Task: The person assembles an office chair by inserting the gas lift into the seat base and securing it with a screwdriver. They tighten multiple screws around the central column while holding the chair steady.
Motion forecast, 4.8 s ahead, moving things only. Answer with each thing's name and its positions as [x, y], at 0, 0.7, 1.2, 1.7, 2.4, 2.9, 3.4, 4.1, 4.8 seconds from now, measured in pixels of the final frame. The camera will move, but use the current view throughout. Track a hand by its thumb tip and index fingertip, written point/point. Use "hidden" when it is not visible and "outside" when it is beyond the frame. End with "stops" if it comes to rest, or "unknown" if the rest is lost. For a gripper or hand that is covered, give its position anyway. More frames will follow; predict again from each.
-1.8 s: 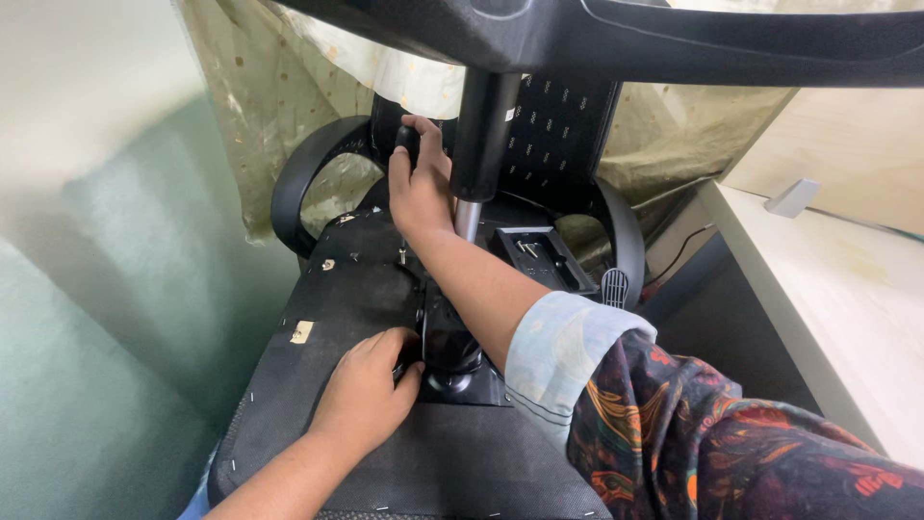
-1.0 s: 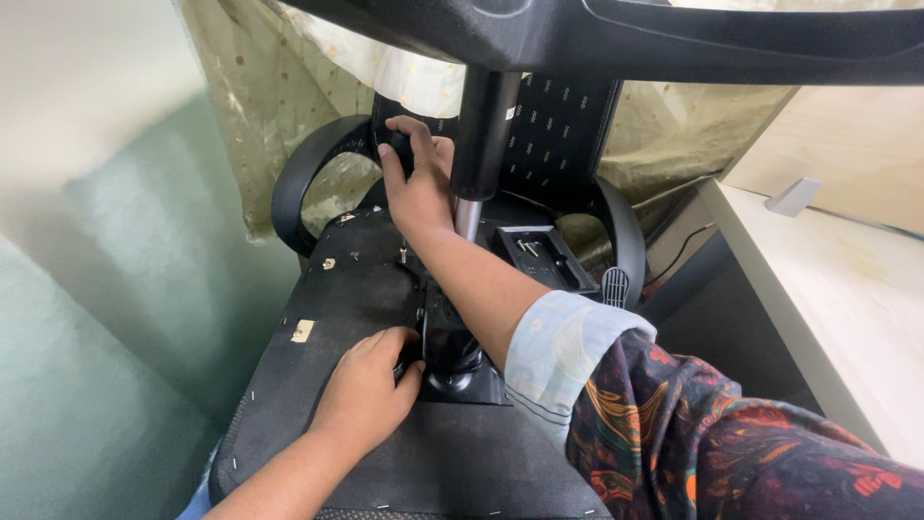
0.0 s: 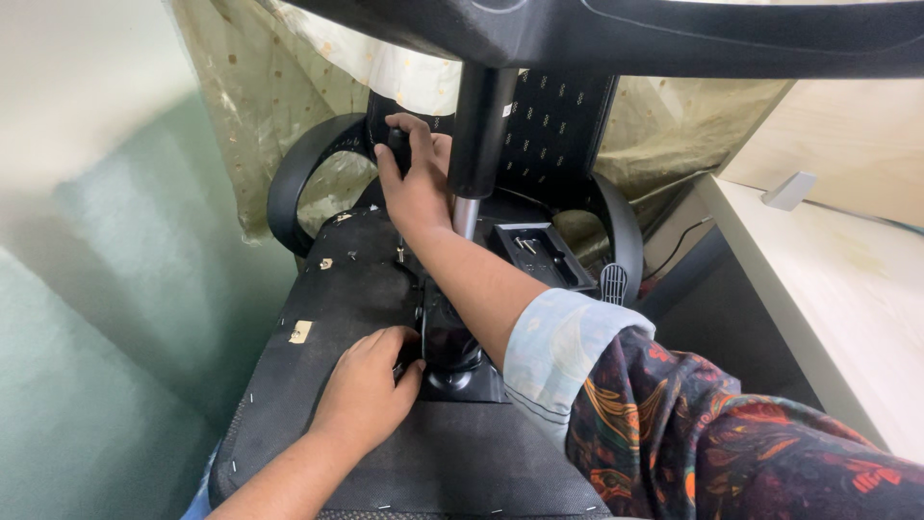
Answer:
left hand: [418, 363]/[415, 344] [416, 366]/[414, 341] [387, 372]/[406, 341] [384, 380]/[404, 362] stops
right hand: [383, 155]/[394, 124] [397, 141]/[403, 106] [392, 149]/[400, 112] [392, 153]/[399, 114] [396, 144]/[405, 106] [396, 144]/[404, 111] [395, 143]/[405, 110] [398, 147]/[405, 110] [403, 150]/[410, 114]

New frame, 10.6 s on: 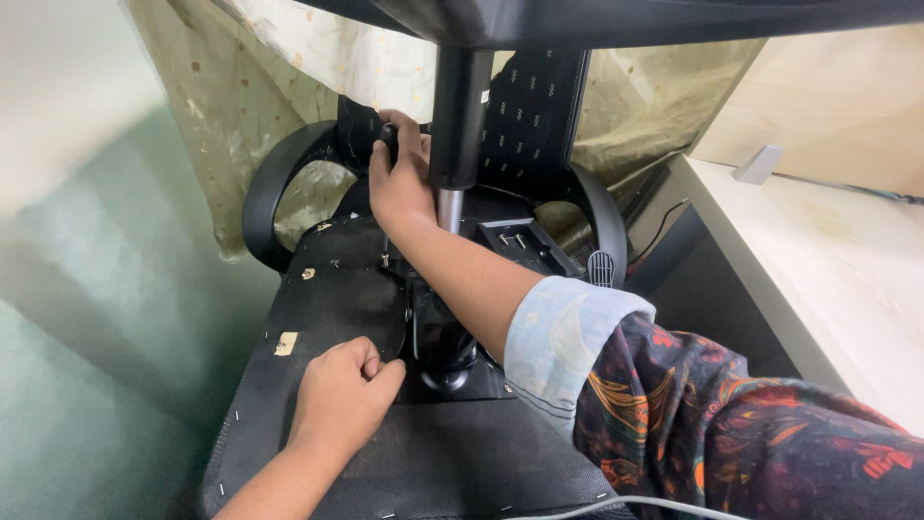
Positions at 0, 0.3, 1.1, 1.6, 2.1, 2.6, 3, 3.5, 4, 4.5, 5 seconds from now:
left hand: [395, 363]/[363, 383] [393, 361]/[362, 385] [390, 365]/[358, 385] [386, 369]/[355, 386] [381, 362]/[357, 381] stops

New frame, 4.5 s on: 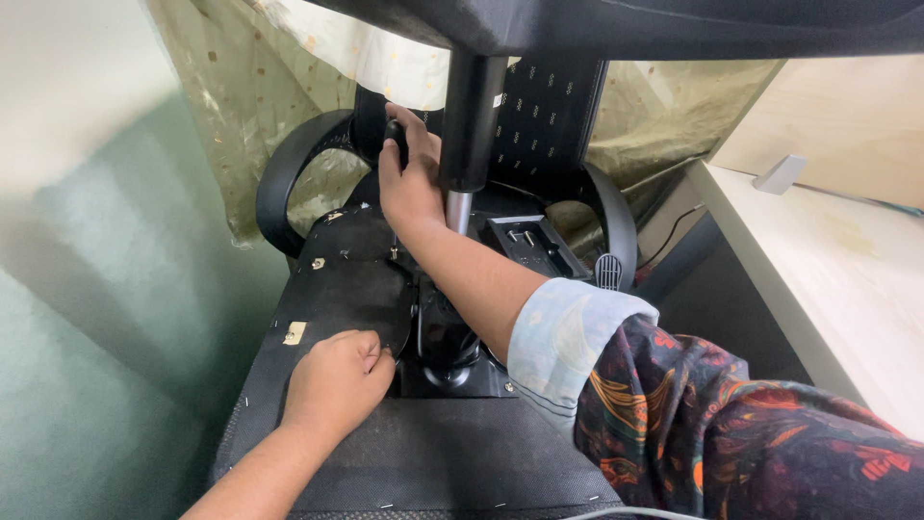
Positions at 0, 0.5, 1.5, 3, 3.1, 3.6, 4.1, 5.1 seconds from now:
left hand: [385, 352]/[360, 370] [386, 354]/[358, 373] [385, 354]/[357, 373] [383, 358]/[358, 373] [382, 365]/[360, 374] [384, 382]/[364, 382] stops

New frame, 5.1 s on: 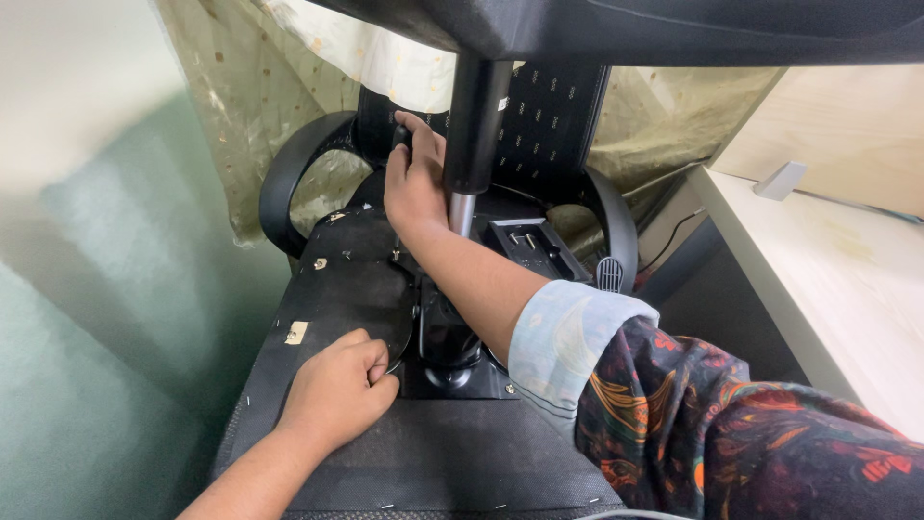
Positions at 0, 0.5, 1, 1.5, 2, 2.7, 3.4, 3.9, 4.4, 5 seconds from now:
right hand: [399, 145]/[400, 113] [396, 147]/[398, 116] [392, 146]/[397, 113] [390, 148]/[392, 118] [384, 150]/[394, 119] [397, 148]/[400, 114] [382, 160]/[391, 128] [380, 155]/[387, 128] [378, 159]/[387, 128] [382, 158]/[394, 129]

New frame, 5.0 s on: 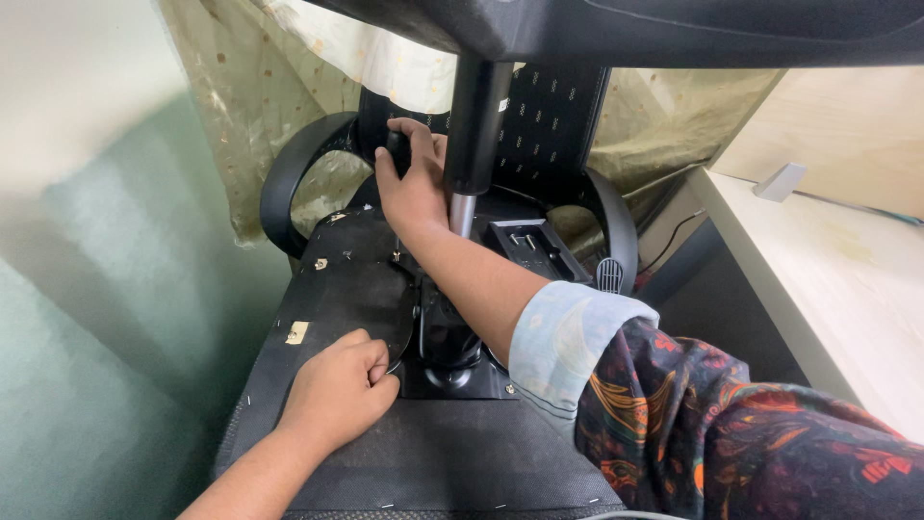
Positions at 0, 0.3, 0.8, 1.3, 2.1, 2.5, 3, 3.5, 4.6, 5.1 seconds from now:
right hand: [383, 158]/[395, 128] [391, 152]/[397, 120] [397, 150]/[399, 116] [396, 149]/[401, 117] [393, 148]/[398, 121] [392, 148]/[394, 124] [400, 149]/[402, 120] stops

